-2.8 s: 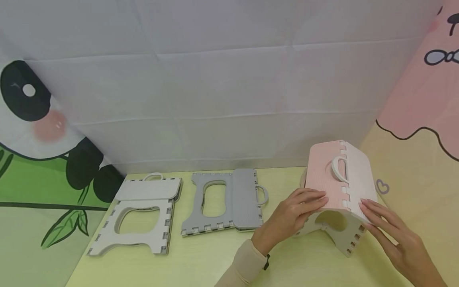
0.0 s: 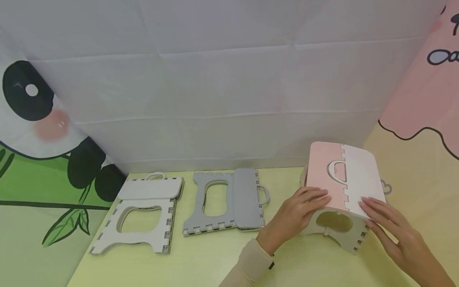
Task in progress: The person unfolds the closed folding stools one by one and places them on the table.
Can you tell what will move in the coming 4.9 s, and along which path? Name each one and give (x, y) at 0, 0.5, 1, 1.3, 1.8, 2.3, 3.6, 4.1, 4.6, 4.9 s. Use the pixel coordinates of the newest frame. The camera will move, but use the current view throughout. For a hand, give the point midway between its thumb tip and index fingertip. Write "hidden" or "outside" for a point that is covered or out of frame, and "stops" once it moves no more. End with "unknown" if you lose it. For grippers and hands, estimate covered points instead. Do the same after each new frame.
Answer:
left hand: (317, 201) (319, 200) (320, 199) (322, 198) (324, 197) (326, 199) (303, 203) (291, 206) (281, 207) (275, 207)
right hand: (360, 218) (361, 215) (362, 213) (362, 212) (363, 208) (361, 207) (327, 208) (313, 208) (299, 212) (293, 215)

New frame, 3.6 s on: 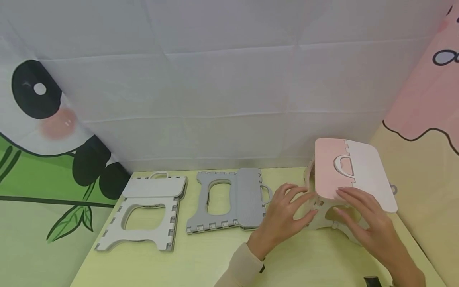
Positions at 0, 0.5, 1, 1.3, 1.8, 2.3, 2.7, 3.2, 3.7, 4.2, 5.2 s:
left hand: (307, 202) (294, 205) (285, 206) (279, 206) (271, 207) (265, 208) (260, 208) (255, 208) (250, 207) (245, 208) (235, 211)
right hand: (331, 206) (317, 207) (303, 211) (297, 214) (290, 216) (286, 214) (284, 213) (282, 210) (280, 209) (279, 207) (274, 201)

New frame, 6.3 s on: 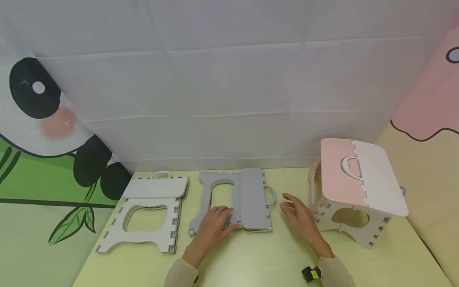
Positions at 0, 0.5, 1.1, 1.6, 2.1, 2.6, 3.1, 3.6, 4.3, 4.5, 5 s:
right hand: (275, 200) (274, 199) (271, 196) (269, 194) (266, 194) (266, 194) (266, 195) (266, 195) (269, 192) (270, 190) (272, 188)

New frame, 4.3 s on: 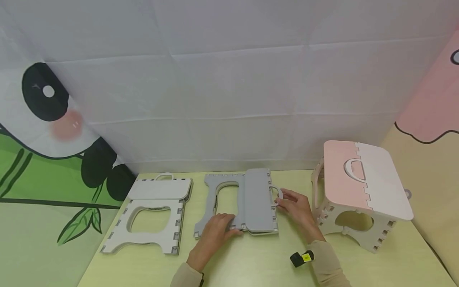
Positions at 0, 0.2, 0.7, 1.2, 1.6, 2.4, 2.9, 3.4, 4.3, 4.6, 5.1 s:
gray folding stool: (242, 203) (242, 202) (244, 201) (245, 200) (246, 199) (247, 197) (249, 197) (250, 196) (252, 196) stops
left hand: (232, 224) (233, 224) (234, 223) (235, 223) (236, 222) (239, 223) (240, 222) (241, 222) (242, 222) stops
right hand: (272, 194) (273, 192) (275, 190) (276, 187) (276, 186) (278, 184) (279, 182) (280, 180) (281, 178) (282, 176) (282, 174)

